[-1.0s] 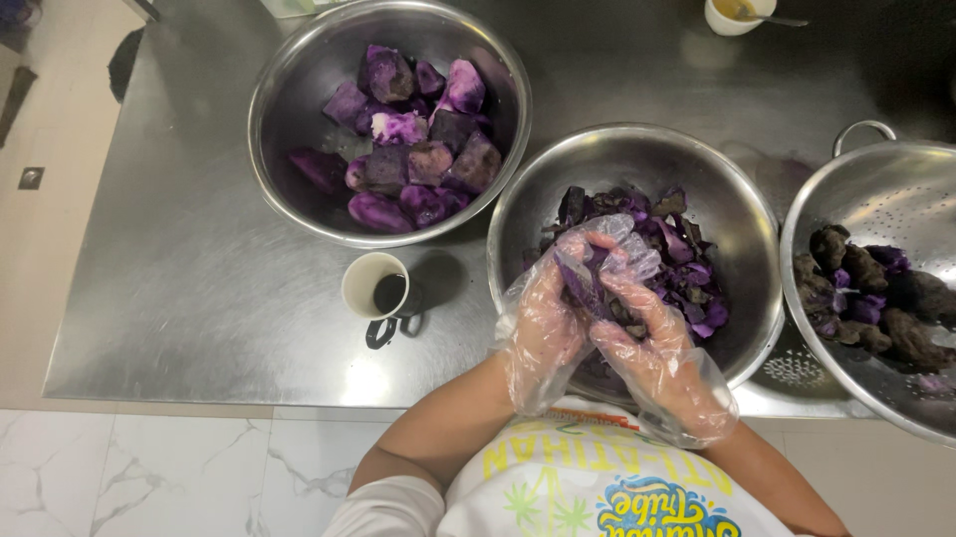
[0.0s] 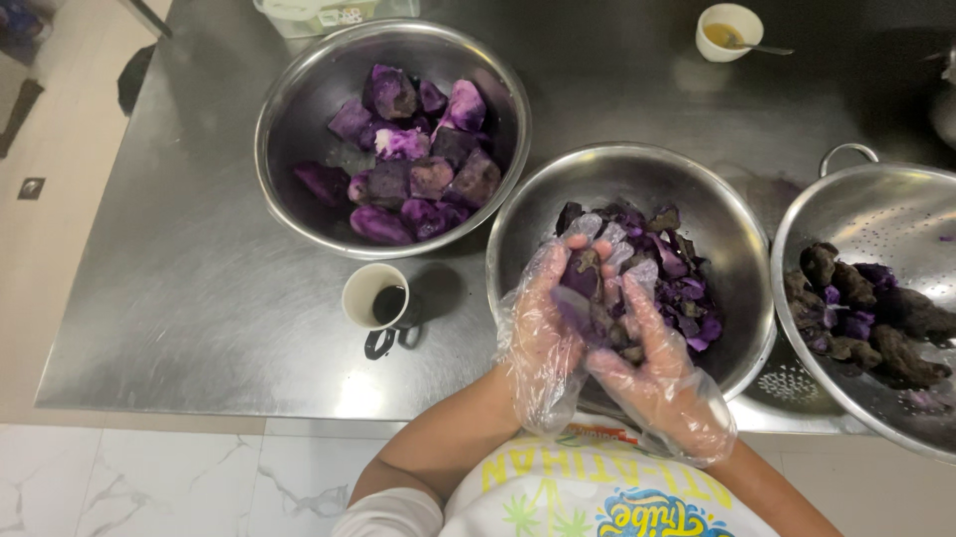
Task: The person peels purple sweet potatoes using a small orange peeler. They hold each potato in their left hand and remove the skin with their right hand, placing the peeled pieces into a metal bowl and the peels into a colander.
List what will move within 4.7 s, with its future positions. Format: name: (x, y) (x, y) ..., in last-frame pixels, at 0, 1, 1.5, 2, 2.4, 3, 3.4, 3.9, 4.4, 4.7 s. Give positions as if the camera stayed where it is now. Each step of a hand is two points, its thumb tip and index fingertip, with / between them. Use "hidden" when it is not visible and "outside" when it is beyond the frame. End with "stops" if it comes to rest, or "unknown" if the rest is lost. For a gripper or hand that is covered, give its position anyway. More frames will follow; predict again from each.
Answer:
small orange-handled peeling knife: (597, 330) (584, 329) (579, 330) (629, 283) (590, 347) (581, 324) (591, 320) (632, 314) (621, 315) (659, 292)
small purple sweet potato piece: (583, 279) (571, 287) (576, 289) (596, 330) (595, 308) (582, 305) (588, 299) (606, 306) (598, 300) (591, 277)
left hand: (554, 249)/(578, 243) (536, 238)/(562, 261) (565, 231)/(583, 259) (598, 264)/(617, 275) (584, 255)/(605, 264) (586, 264)/(596, 258) (575, 257)/(598, 252) (584, 269)/(606, 268) (599, 255)/(615, 269) (568, 229)/(595, 238)
right hand: (594, 357)/(618, 278) (589, 362)/(594, 291) (578, 364)/(587, 295) (627, 329)/(631, 274) (598, 380)/(616, 282) (588, 354)/(597, 291) (589, 349)/(610, 276) (647, 322)/(628, 287) (622, 341)/(632, 276) (652, 328)/(656, 299)

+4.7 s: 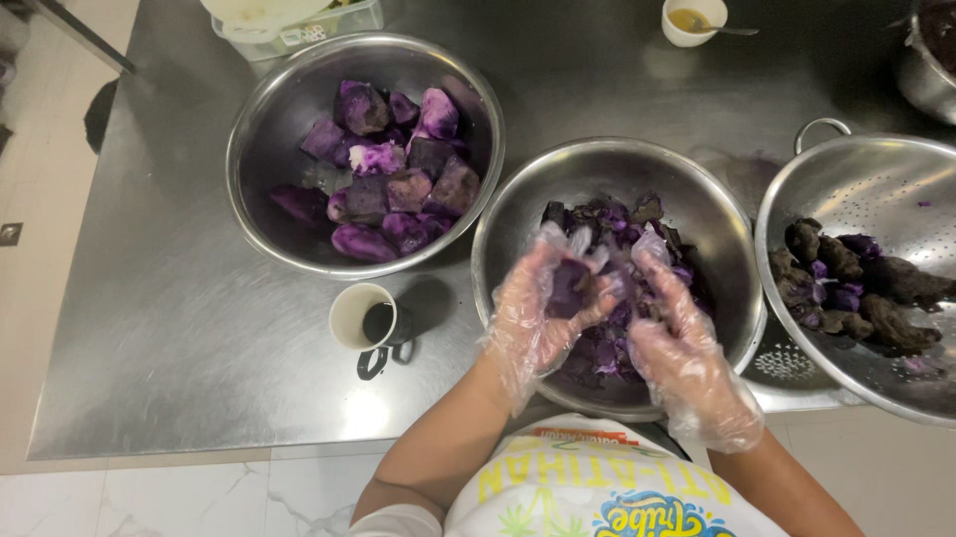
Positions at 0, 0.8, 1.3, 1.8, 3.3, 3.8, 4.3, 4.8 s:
small orange-handled peeling knife: (635, 298) (578, 329) (568, 325) (628, 314) (621, 362) (614, 364) (593, 329) (631, 316)
small purple sweet potato piece: (568, 288) (560, 302) (560, 307) (546, 305) hidden hidden hidden hidden
left hand: (542, 243)/(569, 249) (547, 260)/(573, 272) (534, 273)/(556, 279) (531, 262)/(557, 264) (564, 298)/(589, 316) (560, 293)/(589, 308) (535, 282)/(551, 285) (513, 291)/(524, 254)
right hand: (631, 335)/(632, 305) (585, 364)/(584, 294) (572, 355)/(572, 290) (621, 332)/(609, 271) (598, 309)/(604, 266) (609, 321)/(614, 263) (592, 348)/(581, 292) (637, 306)/(627, 278)

